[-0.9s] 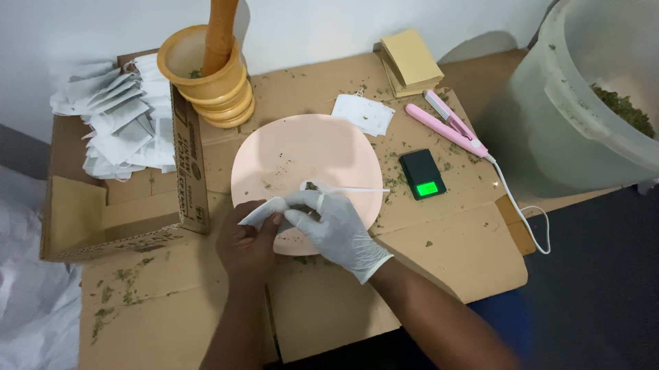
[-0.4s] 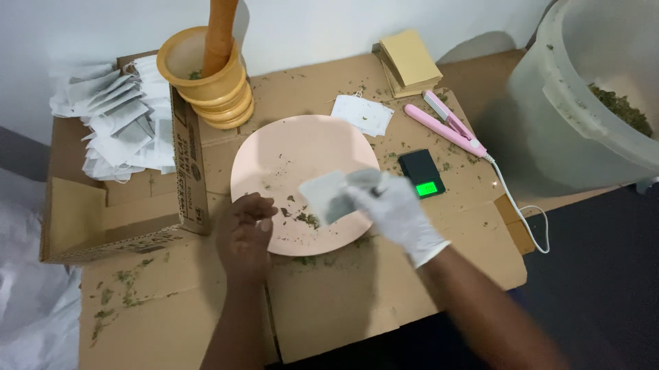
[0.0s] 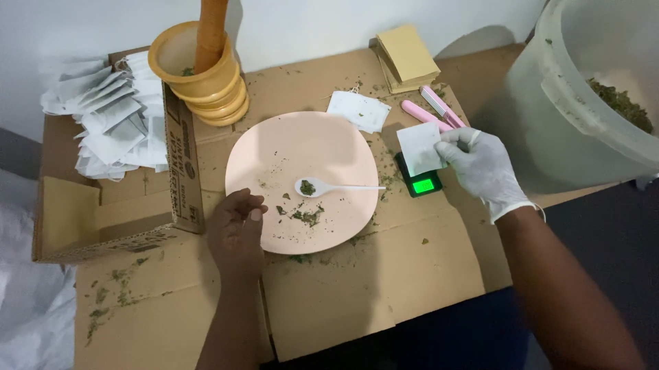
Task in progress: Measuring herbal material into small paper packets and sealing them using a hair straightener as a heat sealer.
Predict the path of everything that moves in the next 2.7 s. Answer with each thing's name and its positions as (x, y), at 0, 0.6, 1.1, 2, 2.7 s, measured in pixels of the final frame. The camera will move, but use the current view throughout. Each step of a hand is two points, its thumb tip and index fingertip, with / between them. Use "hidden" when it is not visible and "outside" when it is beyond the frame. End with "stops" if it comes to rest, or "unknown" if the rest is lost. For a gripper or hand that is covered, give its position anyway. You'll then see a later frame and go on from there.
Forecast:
right hand: (440, 148)/(438, 142) (435, 156)/(434, 147) (455, 150)/(453, 140) (465, 152)/(461, 143) (465, 153)/(458, 142)

